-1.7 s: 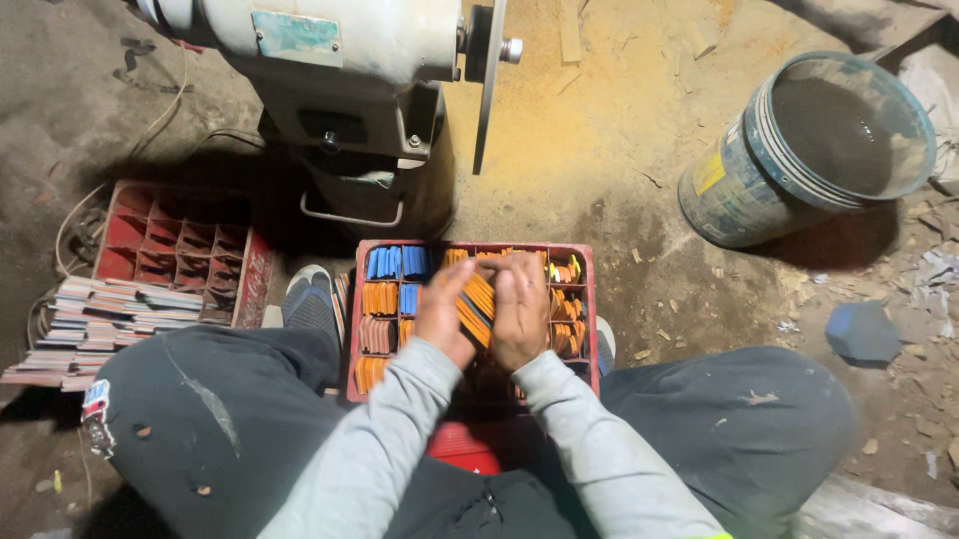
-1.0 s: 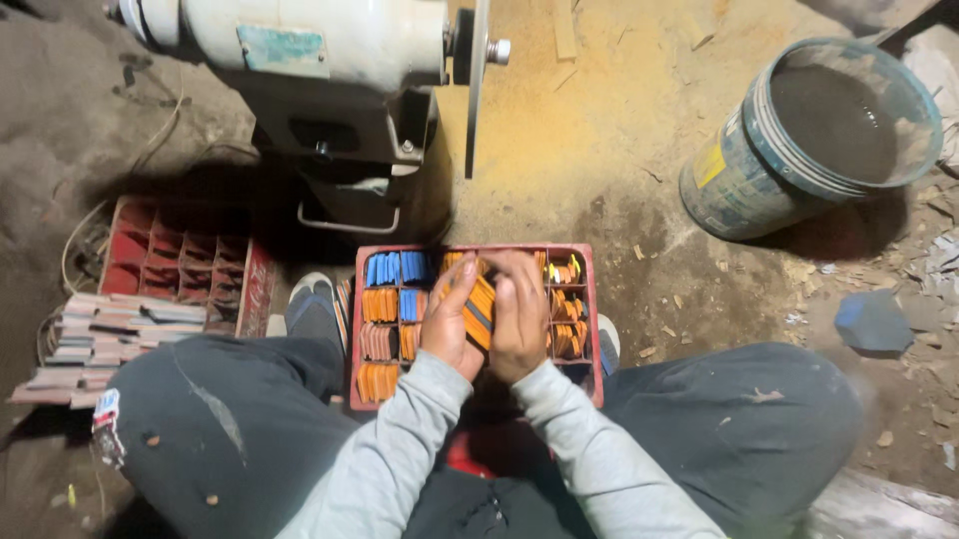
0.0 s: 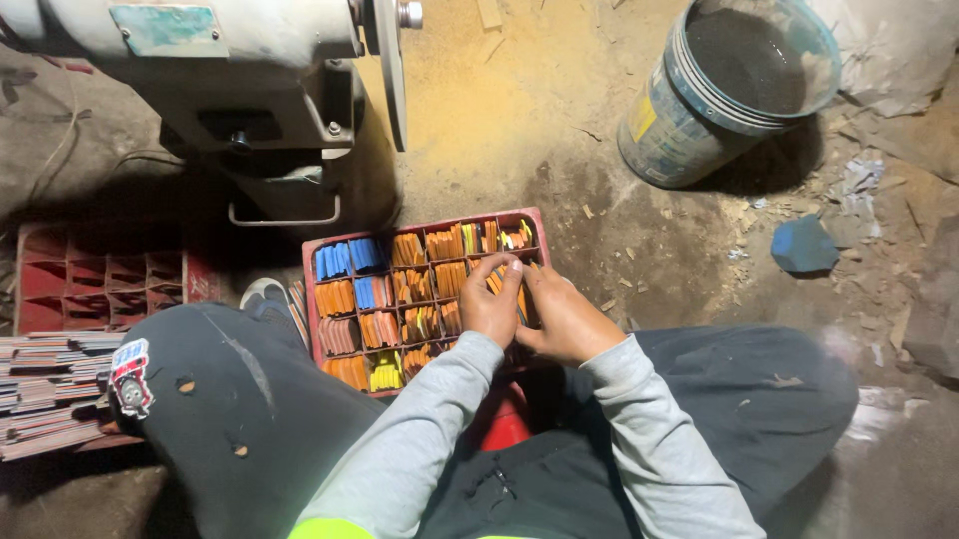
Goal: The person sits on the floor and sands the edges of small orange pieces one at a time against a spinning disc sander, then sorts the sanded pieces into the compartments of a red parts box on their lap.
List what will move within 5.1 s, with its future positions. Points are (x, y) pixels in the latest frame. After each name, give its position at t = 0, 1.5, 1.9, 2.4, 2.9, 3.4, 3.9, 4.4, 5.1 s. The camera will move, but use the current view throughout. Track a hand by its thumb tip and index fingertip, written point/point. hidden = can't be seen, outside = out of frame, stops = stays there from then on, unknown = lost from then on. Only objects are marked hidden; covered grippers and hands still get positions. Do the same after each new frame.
red crate of orange, blue and yellow pieces: (430, 307) (430, 307) (430, 307) (430, 307) (459, 261) (427, 308) (567, 247) (707, 148) (764, 152)
stack of orange pieces with a dark stripe: (506, 287) (706, 61) hidden hidden hidden hidden hidden hidden hidden
left hand: (518, 255)/(516, 252) (763, 29)/(722, 43) (719, 96)/(693, 99) (622, 153)/(607, 147) (320, 210)/(272, 232) (319, 285)/(285, 305) (488, 202)/(475, 214) outside (539, 229)/(512, 210)
right hand: (511, 324)/(517, 267) (728, 216)/(798, 158) (754, 135)/(802, 75) (651, 149)/(713, 115) (592, 175)/(596, 200) (524, 235)/(547, 245) (677, 160)/(672, 202) (865, 65)/(826, 113) (793, 106)/(790, 133)

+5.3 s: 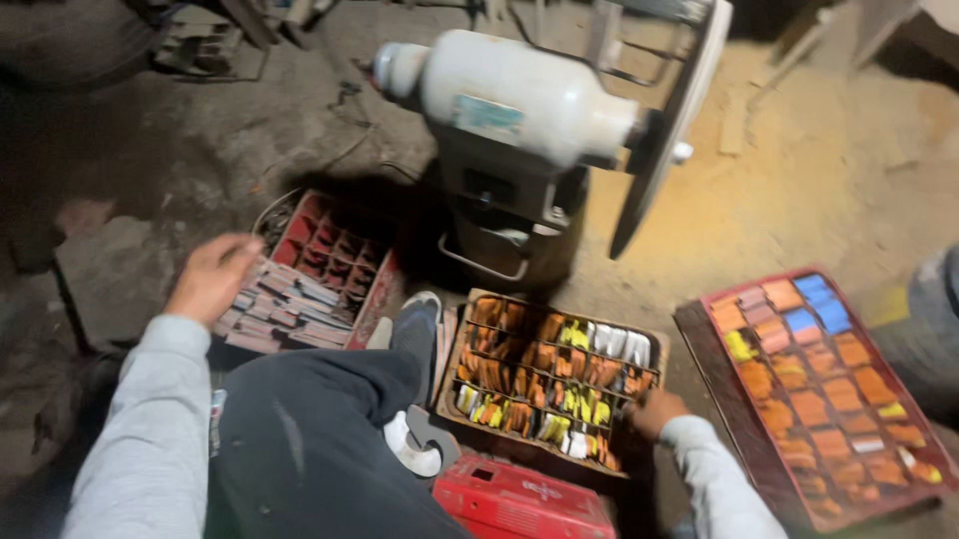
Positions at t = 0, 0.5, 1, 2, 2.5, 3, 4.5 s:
red crate half filled with grey pieces: (312, 284) (325, 295) (294, 232) (182, 298) (372, 382) (450, 380) (442, 374)
left hand: (264, 234)/(264, 227) (290, 329)/(306, 347) (195, 243)/(201, 260) (31, 270)/(47, 274) (269, 347)/(272, 361) (358, 339)/(357, 338) (366, 344)/(359, 342)
right hand: (616, 401)/(632, 398) (449, 356)/(461, 357) (278, 145)/(282, 116) (238, 280)/(253, 260) (443, 397)/(454, 367) (516, 392)/(531, 375) (509, 375)/(529, 370)

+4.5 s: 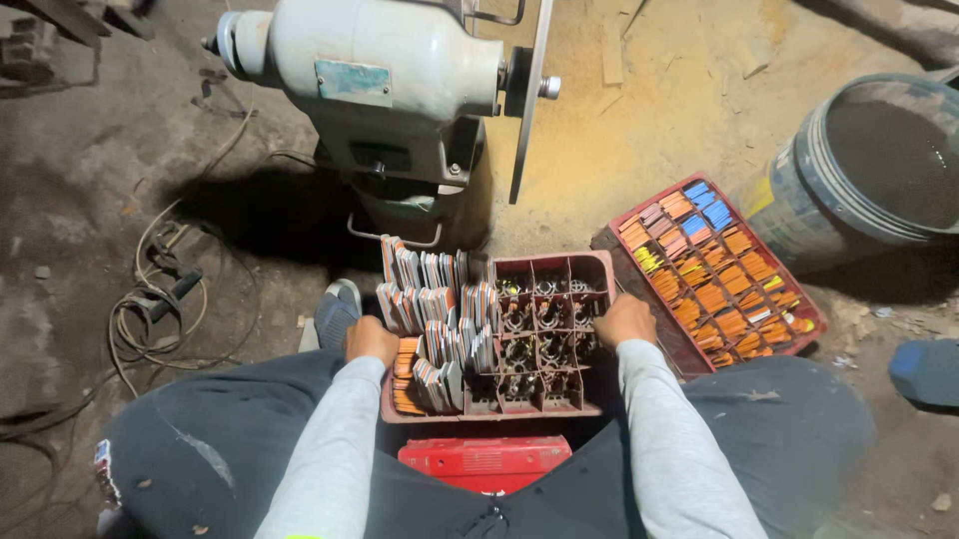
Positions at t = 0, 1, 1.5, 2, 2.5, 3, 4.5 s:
red crate half filled with grey pieces: (499, 337) (504, 338) (504, 338) (504, 338) (504, 336) (558, 326) (569, 328)
left hand: (399, 320)/(386, 320) (404, 385)/(408, 329) (407, 383)/(408, 330) (398, 386)/(401, 364) (404, 347)/(391, 345) (457, 340)/(450, 345) (465, 355)/(467, 331)
right hand: (595, 315)/(614, 304) (547, 356)/(557, 344) (541, 370)/(549, 356) (489, 400)/(495, 389) (574, 340)/(607, 310) (654, 318)/(680, 296) (509, 391)/(551, 357)

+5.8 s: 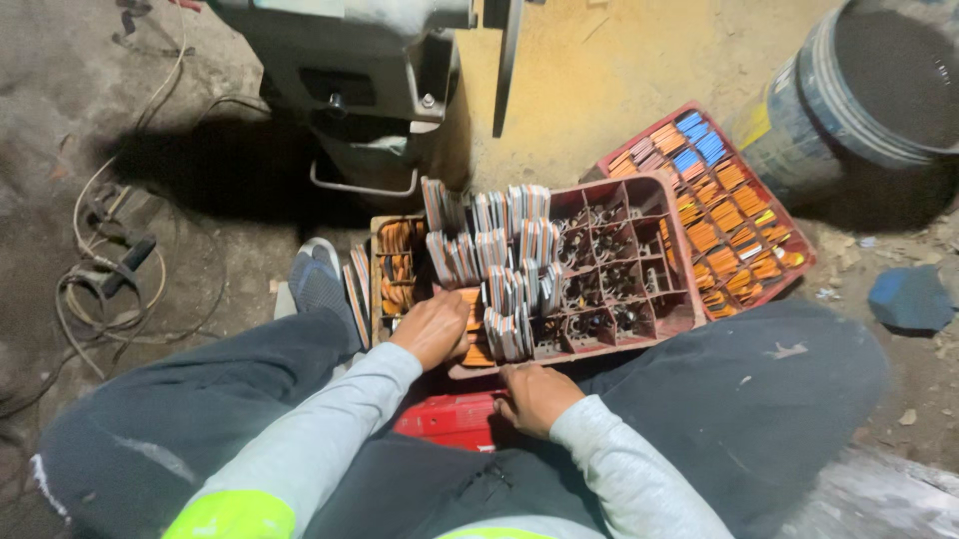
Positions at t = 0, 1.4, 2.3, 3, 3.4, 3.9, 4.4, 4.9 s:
thin stack of curved orange pieces: hidden (444, 285) (515, 315) (603, 223) stops
left hand: (467, 330)/(461, 313) (410, 290)/(411, 262) (485, 274)/(499, 261) (449, 239)/(452, 224) (442, 253)/(445, 242) (452, 330)/(451, 312) (450, 324)/(450, 283) (460, 325)/(453, 287)
right hand: (499, 403)/(510, 383) (470, 366)/(468, 342) (510, 346)/(524, 320) (591, 257)/(617, 233) (592, 260)/(617, 226) (588, 245)/(617, 233) (588, 241)/(607, 234) (583, 239)/(597, 229)

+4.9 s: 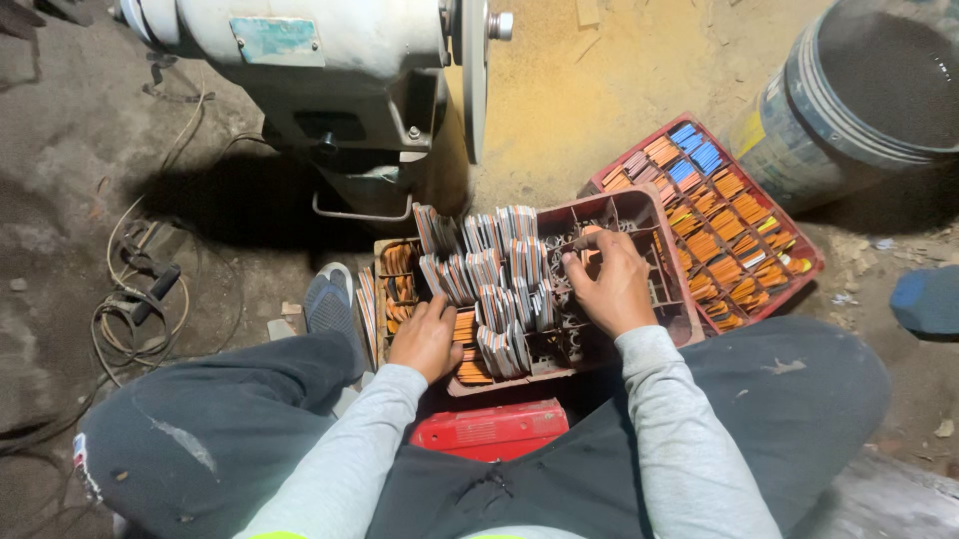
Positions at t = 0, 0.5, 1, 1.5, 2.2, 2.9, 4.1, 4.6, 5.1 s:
red crate half filled with grey pieces: (563, 289) (563, 289) (563, 289) (563, 289) (563, 289) (563, 289) (555, 292) (541, 297) (520, 316)
thin stack of curved orange pieces: (590, 247) (589, 245) (585, 240) (593, 261) (609, 255) stops
thick stack of curved orange pieces: (463, 326) (465, 329) (466, 327) (455, 321) (485, 326) (457, 364) (606, 263) (675, 250) (675, 253)
left hand: (457, 344)/(450, 307) (456, 345)/(451, 321) (451, 322)/(449, 321) (441, 347)/(436, 311) (438, 378)/(461, 368) (430, 316)/(445, 311) (458, 311)/(444, 313) (446, 310)/(434, 307) (430, 327)/(417, 316)
right hand: (570, 257)/(584, 246) (565, 256)/(580, 247) (562, 258)/(576, 252) (569, 246)/(579, 241) (449, 357)/(463, 313) (449, 413)/(486, 350) (578, 292)/(626, 279) (639, 268)/(694, 267) (638, 276)/(693, 273)

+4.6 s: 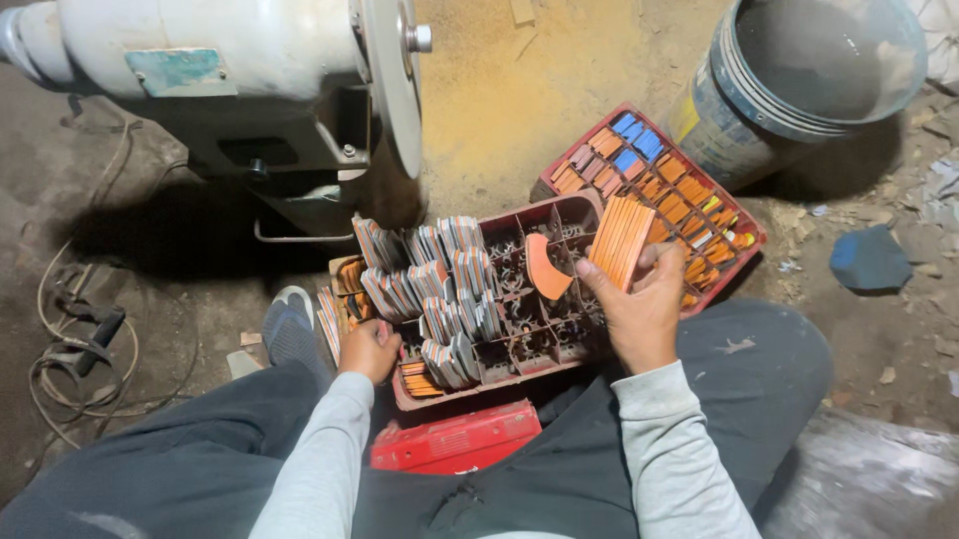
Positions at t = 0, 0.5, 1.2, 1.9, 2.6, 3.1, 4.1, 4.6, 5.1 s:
red crate half filled with grey pieces: (502, 299) (483, 321) (456, 334) stops
thick stack of curved orange pieces: (619, 244) (617, 248) (547, 273) (499, 294) (498, 293) (500, 305) stops
single curved orange piece: hidden hidden hidden hidden hidden (446, 236) (420, 160) (433, 221) (421, 165)
left hand: (405, 325)/(394, 322) (391, 344)/(377, 334) (350, 355)/(325, 352) (431, 310)/(412, 309) (437, 307)/(412, 303) (462, 279)/(450, 238) (437, 198)/(437, 194) (445, 259)/(417, 227) (437, 210)/(436, 198)
right hand: (586, 266)/(637, 259) (583, 275)/(635, 266) (527, 304)/(571, 279) (493, 330)/(508, 294) (496, 309)/(513, 292) (459, 252)/(461, 205) (448, 176)/(426, 138) (467, 221)/(440, 209) (446, 185)/(425, 135)

